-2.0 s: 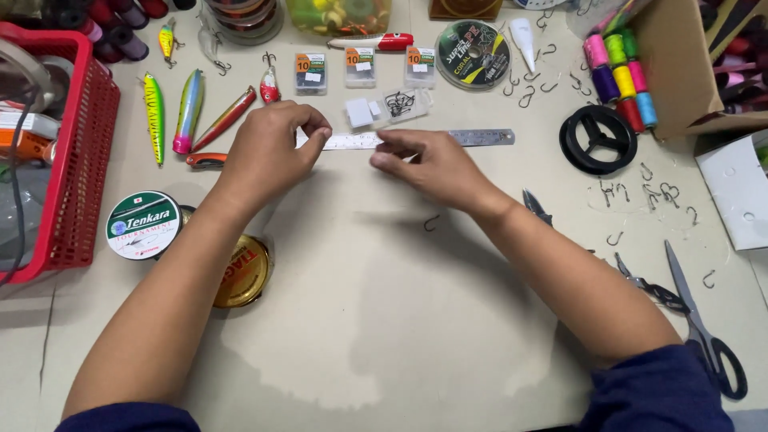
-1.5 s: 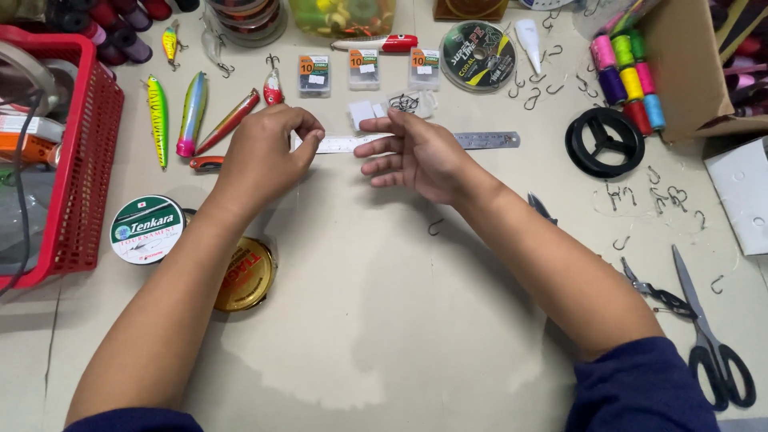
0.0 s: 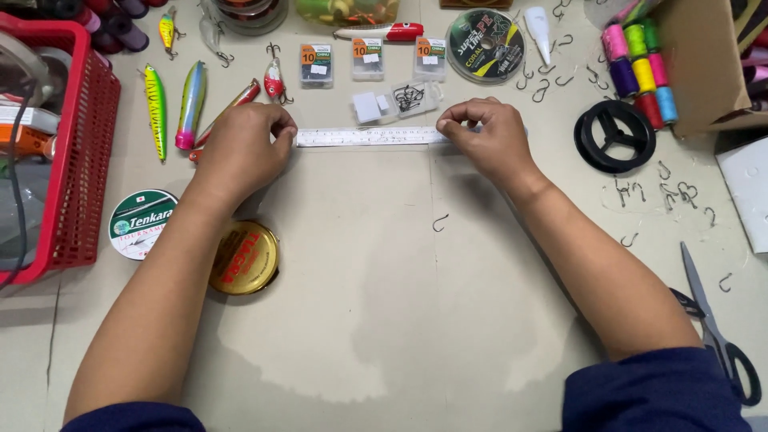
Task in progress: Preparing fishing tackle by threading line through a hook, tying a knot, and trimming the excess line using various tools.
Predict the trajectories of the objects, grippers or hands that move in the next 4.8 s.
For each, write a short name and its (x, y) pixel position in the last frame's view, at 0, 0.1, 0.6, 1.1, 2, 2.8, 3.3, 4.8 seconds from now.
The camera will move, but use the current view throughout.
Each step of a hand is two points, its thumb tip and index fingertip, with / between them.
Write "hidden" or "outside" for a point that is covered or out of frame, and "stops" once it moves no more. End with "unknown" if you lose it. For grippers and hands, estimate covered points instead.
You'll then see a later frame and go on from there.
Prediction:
thin clear fishing line: (366, 132) (366, 131) (366, 137) (370, 136) (408, 149) (419, 193) (413, 190) (410, 213)
left hand: (287, 130)/(291, 129) (284, 130)/(288, 128) (286, 133)/(288, 131) (288, 133)/(289, 131) (325, 158)/(331, 156) (409, 195)/(414, 194) (407, 191)/(409, 189) (396, 206)/(403, 209)
right hand: (445, 123)/(440, 120) (447, 124)/(443, 121) (445, 130)/(440, 131) (451, 128)/(444, 125) (493, 153)/(480, 140) (428, 196)/(420, 189) (419, 193)/(414, 183) (411, 218)/(404, 213)

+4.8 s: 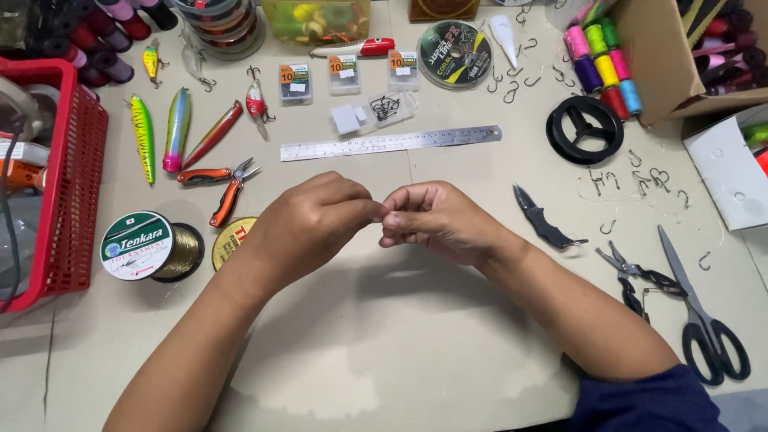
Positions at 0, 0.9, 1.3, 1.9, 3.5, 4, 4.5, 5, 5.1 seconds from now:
gold Tiagra fishing line spool: (245, 250) (245, 250) (245, 250) (263, 305) (61, 363) (60, 370) (53, 365) (78, 351) (78, 351)
thin clear fishing line: (385, 216) (365, 220) (382, 208) (442, 204) hidden hidden (504, 230) (477, 223) (458, 220)
left hand: (370, 210)/(376, 212) (356, 215)/(356, 228) (332, 250)/(330, 212) (293, 340)/(263, 280) (129, 396)/(47, 373) (92, 392)/(47, 377) (70, 390)/(35, 375) (173, 330)/(168, 306) (295, 284)/(297, 261)
right hand: (387, 221)/(382, 218) (372, 225)/(365, 222) (391, 209)/(383, 205) (450, 205)/(449, 203) unknown

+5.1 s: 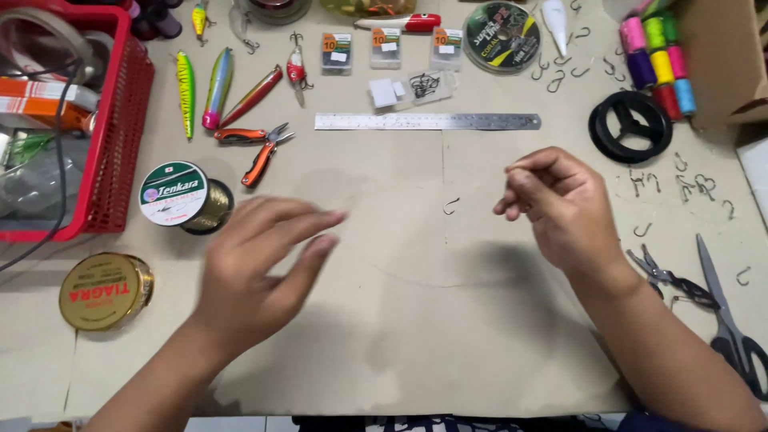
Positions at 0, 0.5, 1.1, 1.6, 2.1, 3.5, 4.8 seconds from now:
thin clear fishing line: (492, 198) (453, 179) (449, 191) (458, 175) (450, 187) (456, 197) (448, 169)
left hand: (328, 237)/(333, 214) (447, 182)/(454, 160) (452, 191)/(457, 185) (458, 171)/(473, 184) (450, 193)/(449, 204) (446, 202)/(442, 200) (441, 170)/(445, 168)
right hand: (512, 177)/(514, 174) (458, 179)/(451, 176) (449, 199)/(443, 200) (463, 176)/(454, 172) (450, 192)/(449, 186) (460, 202)/(453, 197) (466, 196)/(485, 145)

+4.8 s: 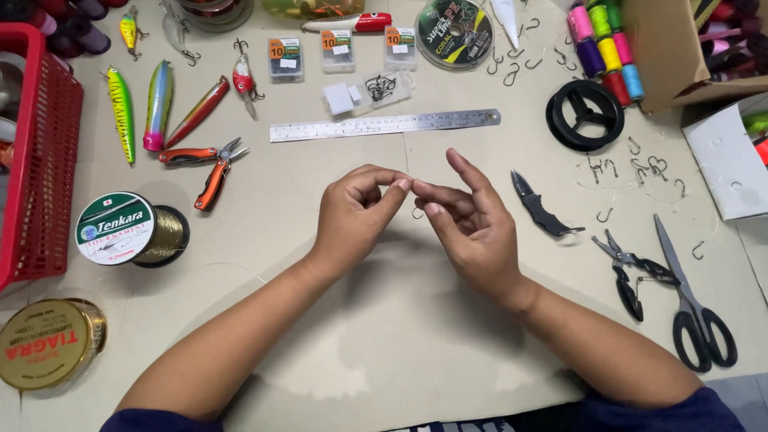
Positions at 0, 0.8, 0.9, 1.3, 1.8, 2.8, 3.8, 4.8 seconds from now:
thin clear fishing line: (410, 182) (423, 201) (426, 203) (432, 203) (431, 203) (429, 202) (421, 204) (415, 192)
left hand: (404, 183)/(408, 180) (412, 199)/(418, 197) (414, 200)/(421, 199) (412, 204)/(417, 213) (421, 216)/(420, 223) (423, 219)/(423, 224) (415, 206)/(415, 200) (410, 190)/(419, 194)
right hand: (431, 209)/(446, 156) (430, 208)/(437, 177) (434, 204)/(441, 178) (446, 198)/(455, 183) (440, 192)/(439, 181) (441, 189)/(441, 175) (425, 205)/(441, 153) (422, 200)/(421, 189)

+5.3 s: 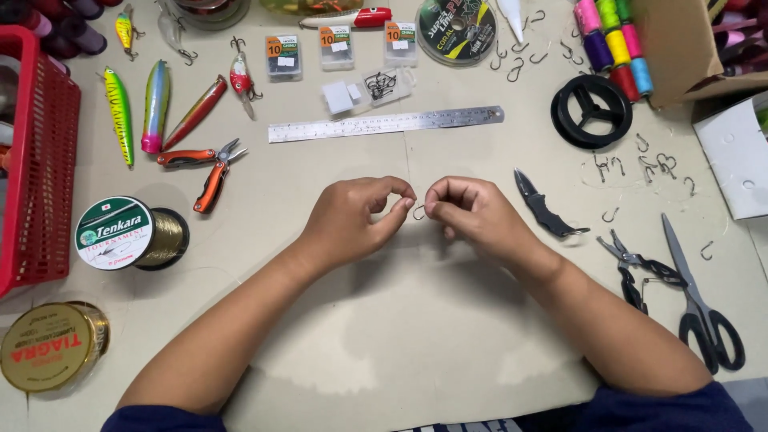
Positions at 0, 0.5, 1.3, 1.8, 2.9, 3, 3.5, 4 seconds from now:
thin clear fishing line: (421, 204) (430, 197) (436, 196) (439, 194) (424, 196) (423, 196) (430, 189) (436, 190)
left hand: (404, 204)/(410, 199) (418, 205)/(420, 199) (428, 210)/(430, 199) (431, 202)/(427, 199) (416, 193)/(431, 197) (417, 191)/(430, 196) (414, 195)/(419, 192) (416, 194)/(416, 189)
right hand: (430, 205)/(425, 209) (435, 185)/(431, 181) (442, 185)/(437, 184) (443, 183)/(440, 181) (427, 201)/(432, 197) (426, 202)/(430, 195) (443, 185)/(437, 190) (451, 181)/(447, 194)

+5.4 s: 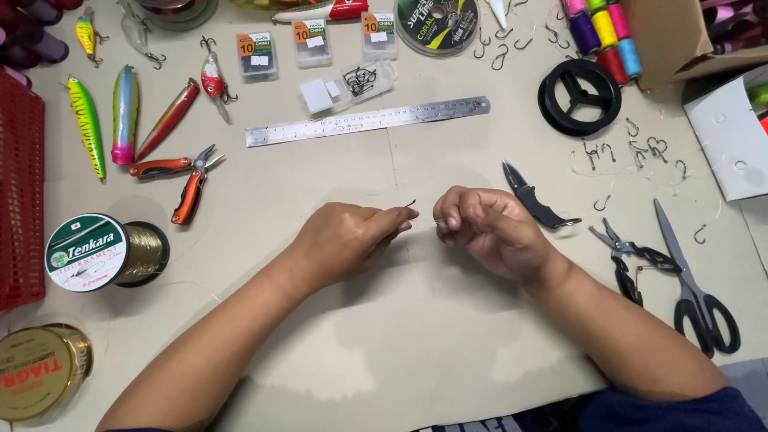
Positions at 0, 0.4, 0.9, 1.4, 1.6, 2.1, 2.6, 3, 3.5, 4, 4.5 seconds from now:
thin clear fishing line: (425, 230) (416, 250) (420, 249) (411, 227) (413, 220) (417, 237) (412, 238) (407, 227) (410, 231) (408, 244) (407, 238)
left hand: (403, 225)/(404, 224) (398, 214)/(361, 246) (401, 229)/(375, 257) (365, 180)/(379, 217) (362, 177)/(374, 220) (390, 182)/(395, 225) (381, 180)/(389, 219) (347, 160)/(357, 199) (360, 168)/(352, 209) (363, 189)/(353, 228) (359, 181)/(356, 224)
right hand: (469, 206)/(474, 230) (433, 215)/(441, 236) (439, 200)/(443, 221) (430, 217)/(430, 236) (424, 216)/(441, 242) (440, 194)/(455, 221) (453, 191)/(455, 218) (465, 178)/(454, 198) (468, 176)/(455, 205) (460, 182)/(450, 218) (461, 182)/(454, 214)

